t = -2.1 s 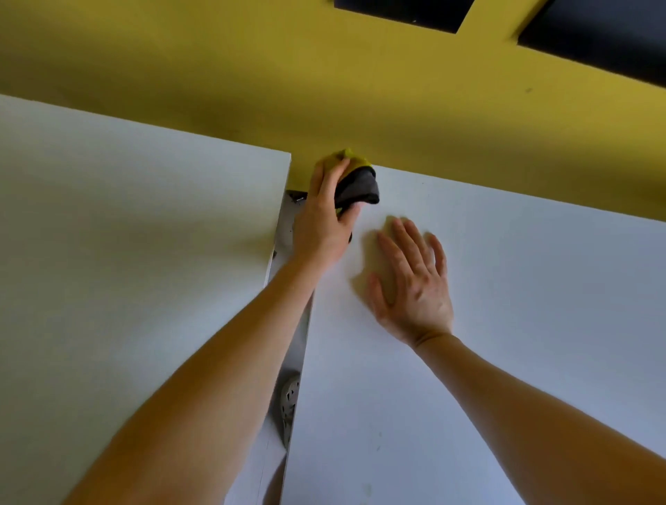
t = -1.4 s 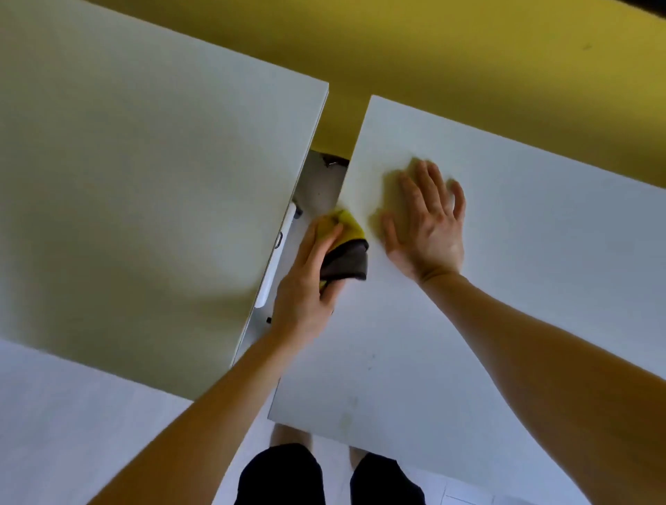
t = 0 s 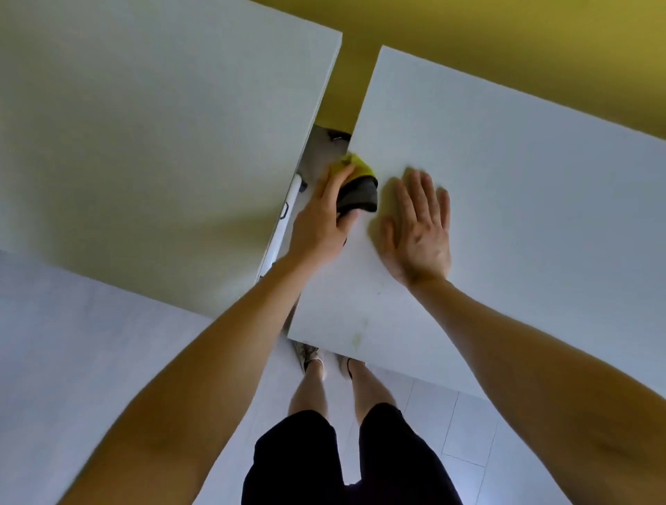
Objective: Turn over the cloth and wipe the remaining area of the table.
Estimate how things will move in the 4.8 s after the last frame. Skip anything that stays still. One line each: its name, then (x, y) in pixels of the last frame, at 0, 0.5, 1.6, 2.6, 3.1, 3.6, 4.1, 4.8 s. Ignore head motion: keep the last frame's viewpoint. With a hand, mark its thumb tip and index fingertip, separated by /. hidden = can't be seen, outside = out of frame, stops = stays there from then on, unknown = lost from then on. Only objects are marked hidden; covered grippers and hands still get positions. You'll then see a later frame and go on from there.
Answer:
yellow and gray cleaning cloth: (356, 184) (349, 200) (355, 167) (498, 105) (492, 106) (518, 117) (544, 127) (555, 126)
left hand: (358, 206)/(351, 161) (353, 220)/(349, 172) (346, 194)/(362, 145) (386, 169)/(381, 130) (387, 166)/(377, 131) (387, 165)/(378, 130) (391, 162)/(379, 131) (385, 161)/(388, 129)
right hand: (392, 213)/(406, 177) (391, 214)/(405, 178) (434, 159)/(450, 133) (471, 95)/(498, 90) (473, 90)/(485, 92) (497, 90)/(515, 106) (521, 98)/(546, 110) (529, 102)/(543, 113)

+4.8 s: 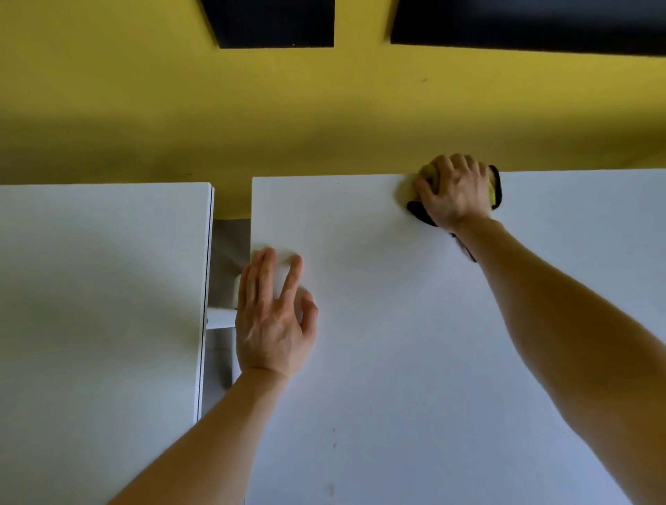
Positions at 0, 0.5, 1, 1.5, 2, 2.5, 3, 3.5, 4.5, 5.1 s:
yellow and gray cleaning cloth: (452, 192) (472, 193) (455, 192) (528, 192) (615, 189) (637, 193) (497, 194) (513, 193) outside (608, 190)
left hand: (300, 289)/(292, 256) (303, 290)/(291, 255) (504, 301)/(445, 211) (523, 299)/(459, 206) (526, 299)/(457, 206) (524, 299)/(440, 215) (521, 299)/(440, 215) (524, 298)/(441, 215) (658, 292)/(597, 211) (662, 287)/(596, 208)
right hand: (419, 180)/(437, 179) (445, 183)/(451, 175) (434, 181)/(440, 180) (510, 175)/(511, 179) (597, 169)/(596, 177) (618, 174)/(612, 169) (481, 181)/(475, 169) (494, 176)/(490, 175) (658, 177)/(638, 167) (597, 173)/(585, 173)

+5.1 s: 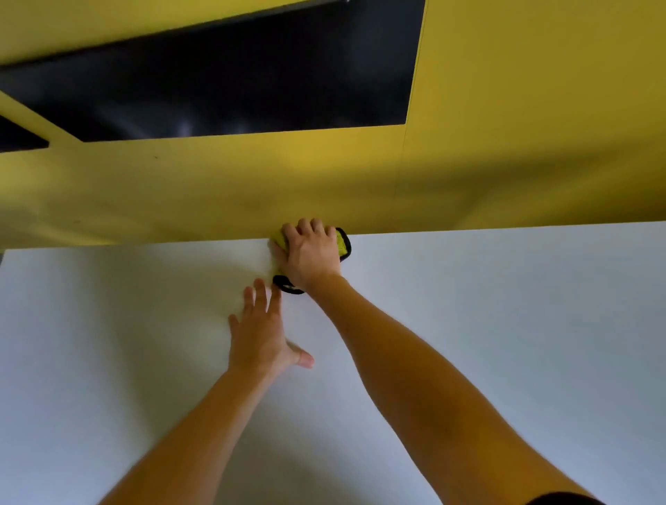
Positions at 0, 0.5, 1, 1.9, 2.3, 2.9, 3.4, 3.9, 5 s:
yellow and gray cleaning cloth: (309, 253) (386, 252) (500, 248) (340, 251) (604, 246) (616, 243) (493, 244) (483, 246) (517, 245)
left hand: (323, 356)/(271, 275) (321, 357)/(271, 275) (322, 356)/(273, 276) (321, 358)/(271, 277) (461, 355)/(408, 259) (495, 362)/(438, 264) (492, 364)/(439, 265) (485, 314)/(466, 280) (479, 312)/(466, 284)
right hand: (274, 241)/(290, 237) (363, 233)/(378, 238) (468, 234)/(485, 232) (306, 241)/(325, 239) (575, 227)/(579, 220) (587, 225)/(590, 224) (466, 232)/(469, 225) (449, 237)/(455, 231) (487, 232)/(493, 227)

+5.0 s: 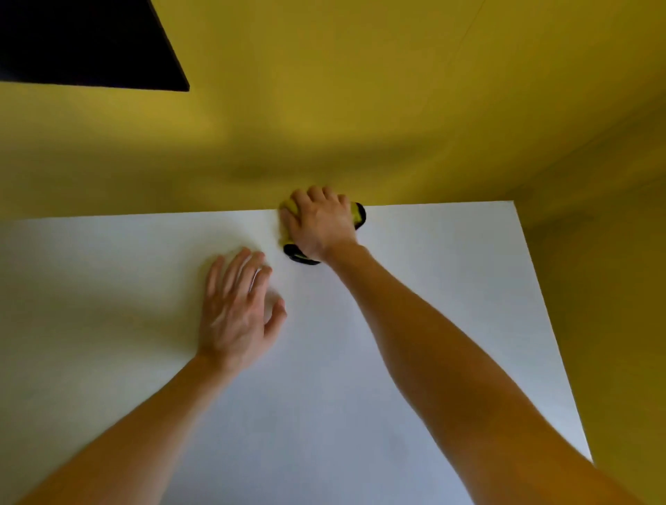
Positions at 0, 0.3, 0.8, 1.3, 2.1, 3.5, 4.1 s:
yellow and gray cleaning cloth: (318, 226) (483, 218) (488, 221) (495, 221) (451, 222) (349, 427) outside
left hand: (273, 294)/(262, 265) (359, 272)/(353, 239) (358, 272)/(351, 242) (356, 270)/(351, 241) (353, 274)/(352, 241) (332, 439)/(313, 434) outside
right hand: (285, 212)/(300, 209) (460, 197)/(460, 202) (467, 196)/(468, 201) (478, 194)/(479, 197) (430, 205)/(434, 203) (376, 411)/(381, 396) outside

